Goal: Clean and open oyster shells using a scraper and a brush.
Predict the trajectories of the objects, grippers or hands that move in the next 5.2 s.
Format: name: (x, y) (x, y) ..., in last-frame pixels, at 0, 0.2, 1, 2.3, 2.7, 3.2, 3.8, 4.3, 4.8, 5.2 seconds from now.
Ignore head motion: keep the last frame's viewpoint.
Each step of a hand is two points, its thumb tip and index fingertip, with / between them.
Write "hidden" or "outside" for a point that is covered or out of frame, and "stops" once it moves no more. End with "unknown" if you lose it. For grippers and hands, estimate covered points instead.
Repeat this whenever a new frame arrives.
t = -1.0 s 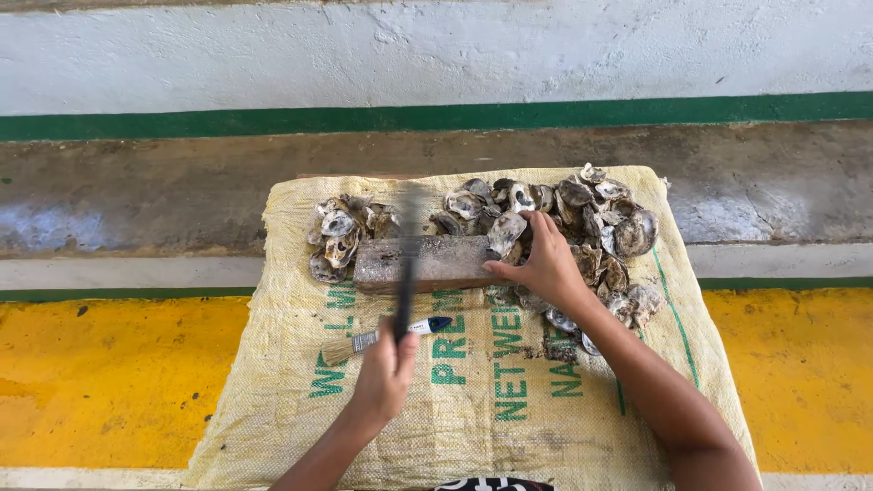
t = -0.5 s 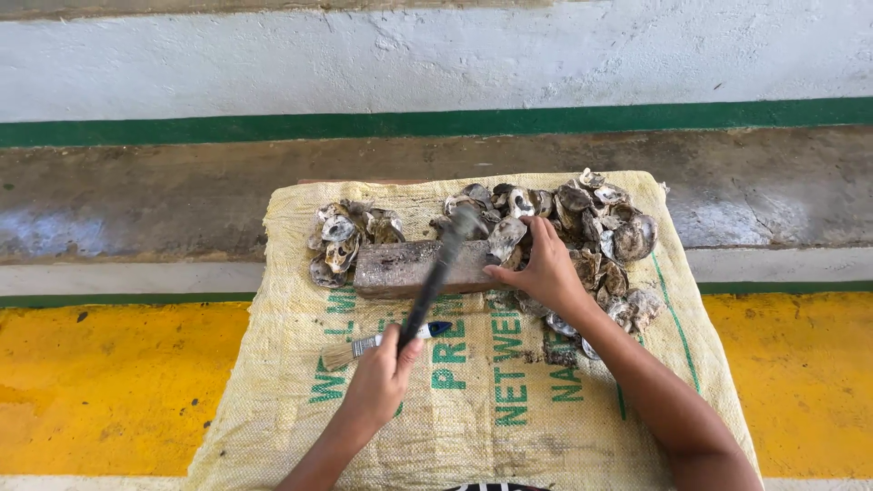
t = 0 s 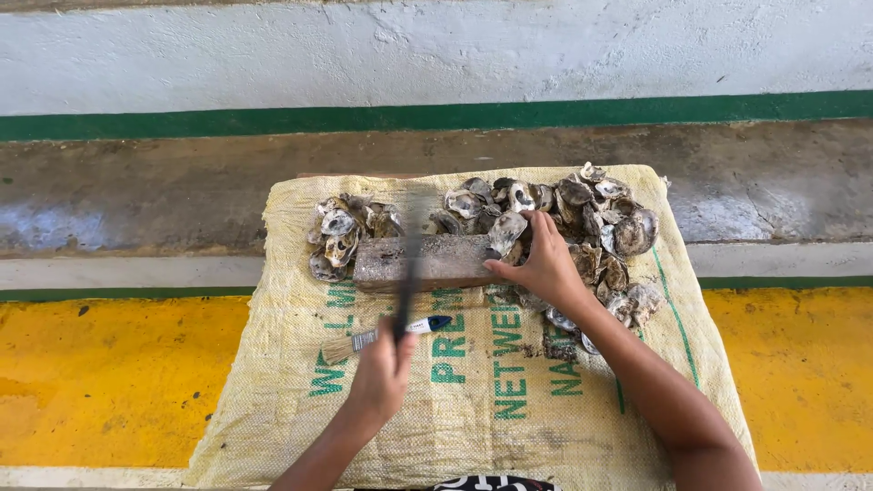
black-handled metal scraper: (408, 269) (435, 270) (406, 265) (384, 259) (452, 288) (440, 281) (365, 256) (453, 280) (374, 261) (417, 278)
left hand: (417, 333)/(414, 340) (418, 335)/(413, 341) (415, 330)/(409, 338) (407, 334)/(407, 334) (435, 346)/(421, 348) (420, 340)/(413, 338) (400, 333)/(406, 333) (428, 341)/(422, 347) (404, 334)/(405, 334) (419, 334)/(412, 338)

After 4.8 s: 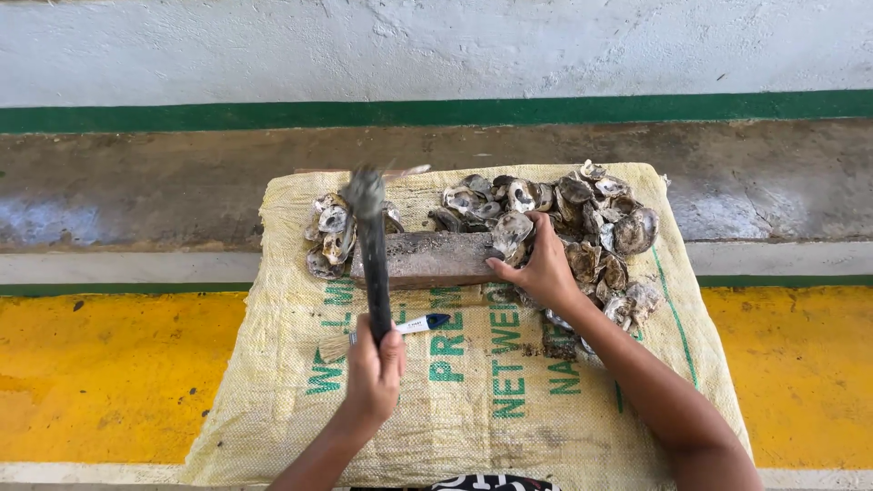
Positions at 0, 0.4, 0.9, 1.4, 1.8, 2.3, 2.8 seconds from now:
black-handled metal scraper: (374, 259) (417, 276) (420, 264) (445, 281) (454, 274) (431, 247) (480, 165)
left hand: (404, 333)/(405, 333) (418, 333)/(412, 337) (411, 332)/(406, 333) (421, 338)/(412, 337) (428, 341)/(415, 341) (422, 316)/(415, 319) (474, 232)/(463, 239)

